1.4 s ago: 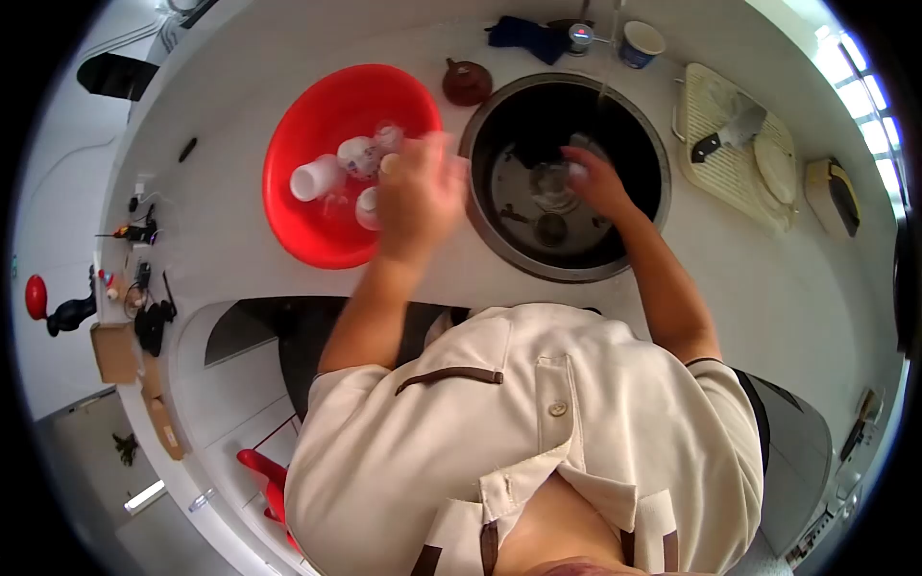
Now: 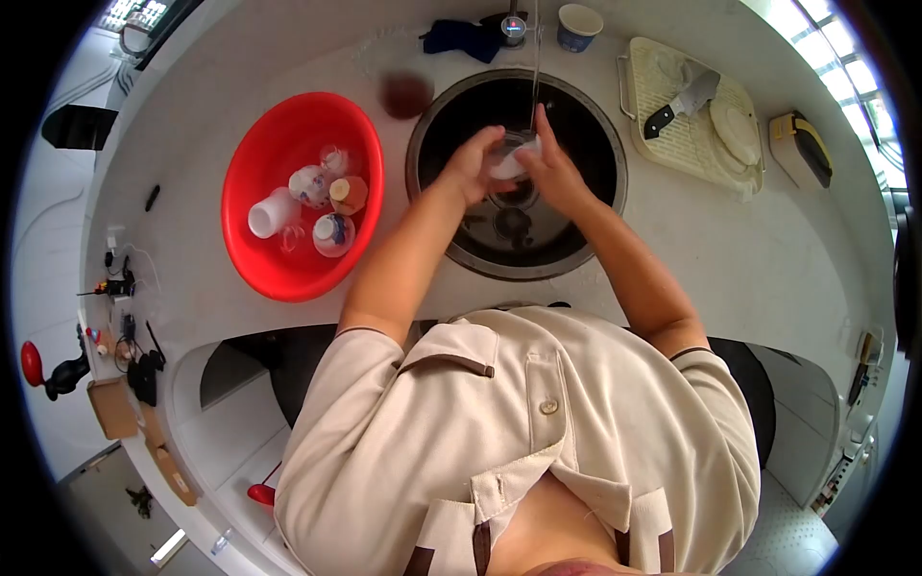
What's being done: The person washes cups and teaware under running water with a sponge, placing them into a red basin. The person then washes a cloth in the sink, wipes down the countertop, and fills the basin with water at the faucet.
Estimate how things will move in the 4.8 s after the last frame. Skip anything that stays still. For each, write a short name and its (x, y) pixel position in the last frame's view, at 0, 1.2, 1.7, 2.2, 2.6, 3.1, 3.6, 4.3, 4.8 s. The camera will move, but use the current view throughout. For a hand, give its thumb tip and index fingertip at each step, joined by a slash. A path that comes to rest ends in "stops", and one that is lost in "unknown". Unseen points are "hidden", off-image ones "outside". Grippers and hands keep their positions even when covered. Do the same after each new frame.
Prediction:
clear glass pitcher: (506, 156) (507, 148) (507, 122) (513, 144) (521, 147) (509, 153) (521, 135) (527, 167) (520, 145)
white sponge: (511, 163) (519, 152) (531, 114) (527, 139) (538, 142) (517, 140) (536, 131) (544, 137) (536, 124)
left hand: (501, 127)/(511, 136) (476, 117)/(504, 131) (518, 127)/(494, 108) (510, 107)/(518, 116) (504, 113)/(535, 132) (489, 127)/(518, 133) (508, 111)/(516, 109) (513, 125)/(549, 138) (504, 141)/(532, 137)
right hand: (521, 148)/(542, 110) (544, 159)/(553, 109) (532, 118)/(523, 123) (538, 122)/(520, 129) (538, 136)/(527, 137) (526, 138)/(523, 134) (538, 120)/(526, 124) (536, 141)/(533, 141) (533, 142)/(539, 106)

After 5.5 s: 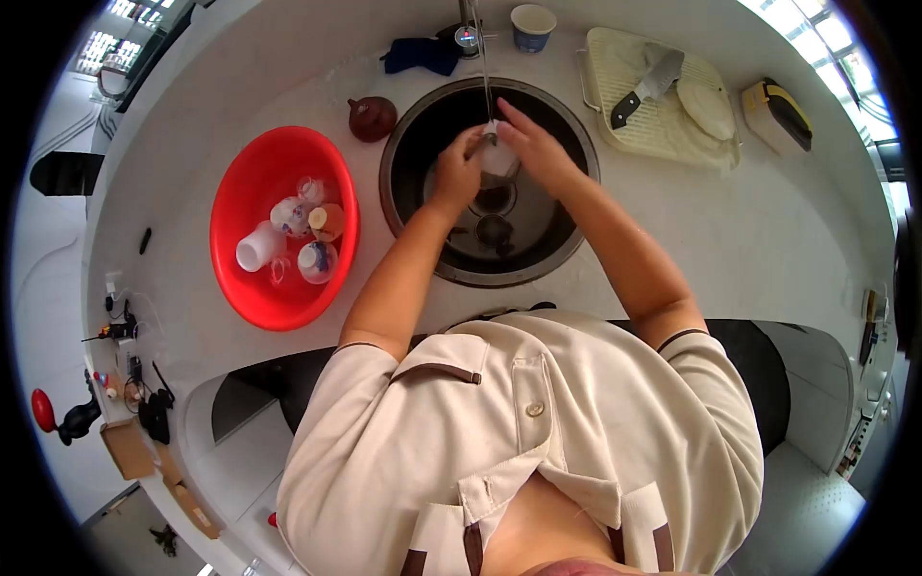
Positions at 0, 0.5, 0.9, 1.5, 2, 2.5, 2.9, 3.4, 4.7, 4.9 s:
clear glass pitcher: (493, 156) (503, 152) (490, 168) (334, 159) (261, 191) stops
white sponge: (497, 148) (567, 144) (567, 84) (407, 144) (405, 135) (404, 127) (403, 120) (366, 173) (511, 188) (512, 190)
brown clay teapot: (372, 118) (372, 118) (372, 118) (372, 118) (372, 118) (372, 118) (379, 107) (341, 160) (283, 230) (285, 230)
left hand: (478, 141)/(480, 124) (483, 143)/(500, 138) (498, 145)/(511, 139) (319, 174)/(329, 158) (257, 193)/(269, 176) (282, 183)/(282, 177) (274, 165)/(264, 146) (331, 196)/(332, 129) (287, 251)/(268, 210) (282, 251)/(276, 209)
right hand: (502, 125)/(495, 107) (583, 135)/(581, 118) (563, 86)/(571, 72) (388, 129)/(384, 110) (388, 127)/(370, 100) (382, 118)/(372, 97) (395, 96)/(385, 88) (358, 146)/(329, 139) (503, 167)/(498, 166) (506, 169)/(502, 166)

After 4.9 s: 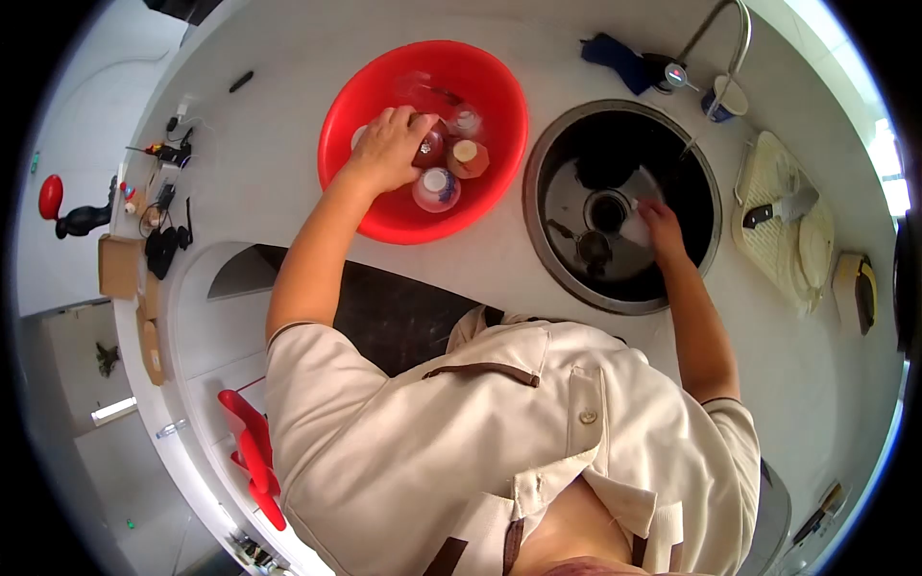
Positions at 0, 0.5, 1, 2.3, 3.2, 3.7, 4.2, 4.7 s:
white sponge: (635, 226) hidden hidden (656, 204) (672, 185) (682, 173) (677, 167) (700, 185)
metal tea strainer: (594, 248) (608, 236) (623, 224) hidden (659, 184) (663, 189) (667, 194) (671, 199)
left hand: (413, 161)/(432, 118) (412, 159)/(440, 105) (615, 228)/(622, 211) (643, 219)/(656, 179) (647, 197)/(640, 172) (670, 197)/(679, 198) (660, 171)/(662, 179) (683, 186)/(682, 189)
right hand: (641, 205)/(637, 199) (588, 247)/(581, 228) (634, 247)/(626, 236) (681, 187)/(676, 172) (643, 190)/(643, 177) (656, 183)/(683, 174) (676, 162)/(667, 170) (697, 176)/(685, 185)

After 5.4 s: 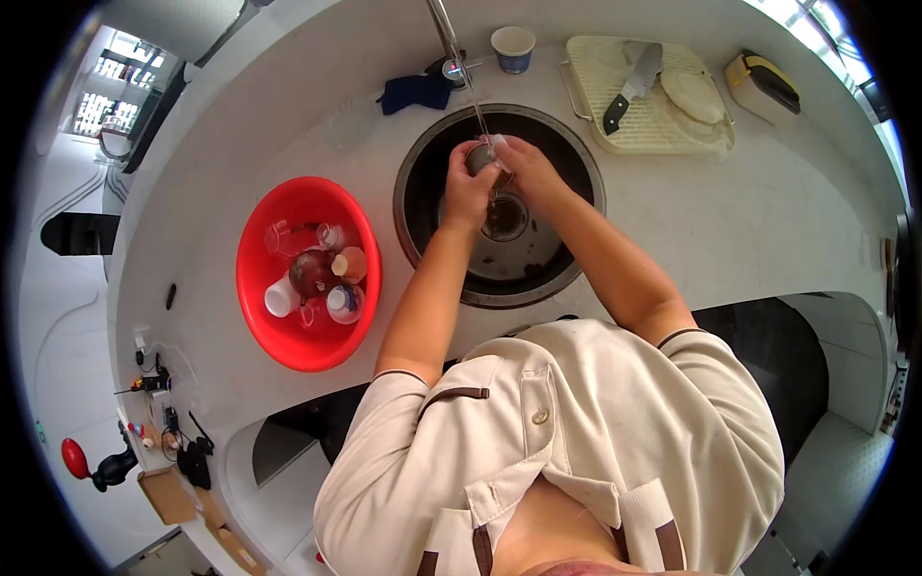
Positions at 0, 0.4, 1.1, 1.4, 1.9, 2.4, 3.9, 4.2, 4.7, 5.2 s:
white sponge: (498, 147) (486, 142) (501, 141) (488, 159) (507, 141) (477, 154) (480, 149) (521, 116) (501, 32) (510, 42)
metal tea strainer: (484, 163) (486, 170) (503, 189) (497, 198) (508, 177) (478, 158) (487, 168) (499, 172) (497, 171) (301, 293)
left hand: (497, 162)/(481, 142) (477, 150)/(485, 146) (496, 158)/(482, 142) (507, 200)/(502, 187) (499, 200)/(505, 190) (480, 178)/(445, 146) (498, 178)/(499, 169) (481, 188)/(492, 179) (481, 190)/(480, 171) (290, 311)/(283, 290)
right hand: (497, 145)/(481, 147) (483, 145)/(482, 148) (498, 136)/(496, 139) (479, 167)/(474, 155) (517, 129)/(508, 127) (482, 154)/(477, 149) (484, 155)/(478, 134) (522, 105)/(527, 90) (495, 34)/(495, 22) (476, 101)/(469, 84)

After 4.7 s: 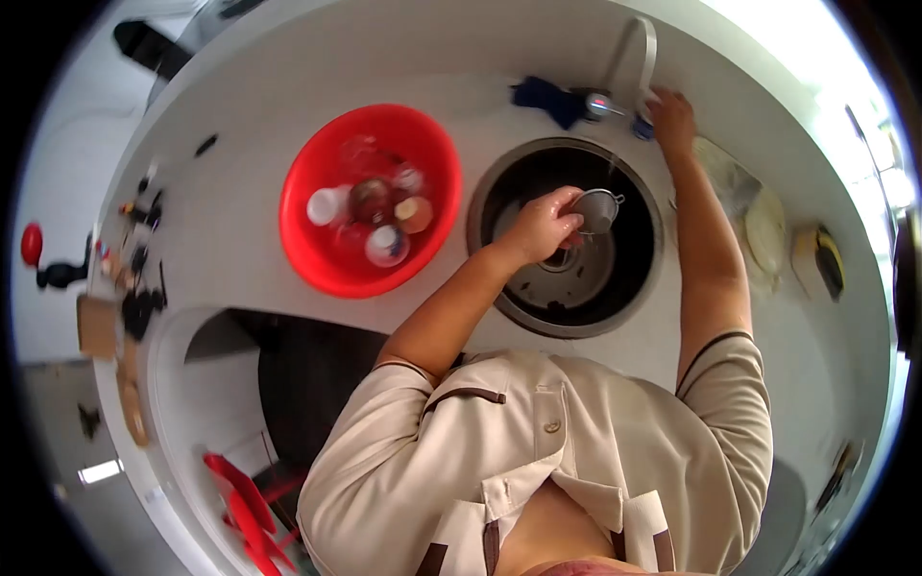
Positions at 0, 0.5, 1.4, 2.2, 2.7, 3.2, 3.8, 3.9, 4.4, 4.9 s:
metal tea strainer: (595, 212) (361, 214) hidden (392, 254) stops
dark cloth: hidden (546, 203) (566, 236) (591, 192) (558, 145) (566, 199) (569, 194) (571, 198) (575, 213) (567, 227)
left hand: (580, 220)/(586, 204) (345, 224)/(346, 201) (460, 246)/(455, 207) (606, 208)/(591, 166) (570, 141)/(549, 141) (580, 148)/(564, 151) (578, 159)/(562, 157) (582, 162)/(566, 159) (586, 177)/(574, 177) (568, 189)/(582, 202)
right hand: (647, 98)/(652, 88) (606, 144)/(608, 126) (587, 198)/(575, 195) (609, 177)/(588, 176) (575, 142)/(561, 144) (571, 188)/(552, 195) (524, 282)/(531, 276) (555, 282)/(561, 277) (582, 238)/(589, 232) (567, 220)/(573, 217)

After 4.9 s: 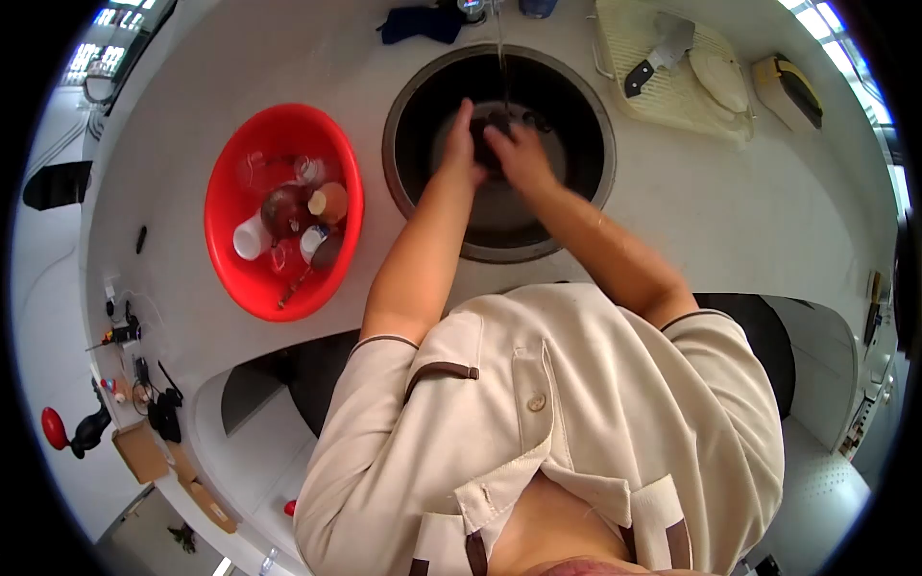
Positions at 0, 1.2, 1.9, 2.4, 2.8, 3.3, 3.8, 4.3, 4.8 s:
dark cloth: (490, 141) (513, 131) (516, 81) (479, 172) (504, 176) (516, 168) (517, 161) (508, 156) (508, 151)
left hand: (473, 101)/(495, 109) (517, 105)/(520, 89) (516, 57)/(505, 67) (468, 122)/(474, 124) (508, 146)/(514, 143) (506, 139)/(519, 137) (501, 134)/(512, 134) (490, 127)/(505, 129) (499, 130)/(502, 122)
right hand: (486, 135)/(495, 128) (536, 97)/(506, 116) (521, 66)/(524, 71) (500, 107)/(483, 114) (534, 79)/(517, 70) (528, 67)/(509, 66) (524, 99)/(505, 94) (491, 89)/(464, 91) (494, 80)/(489, 84)

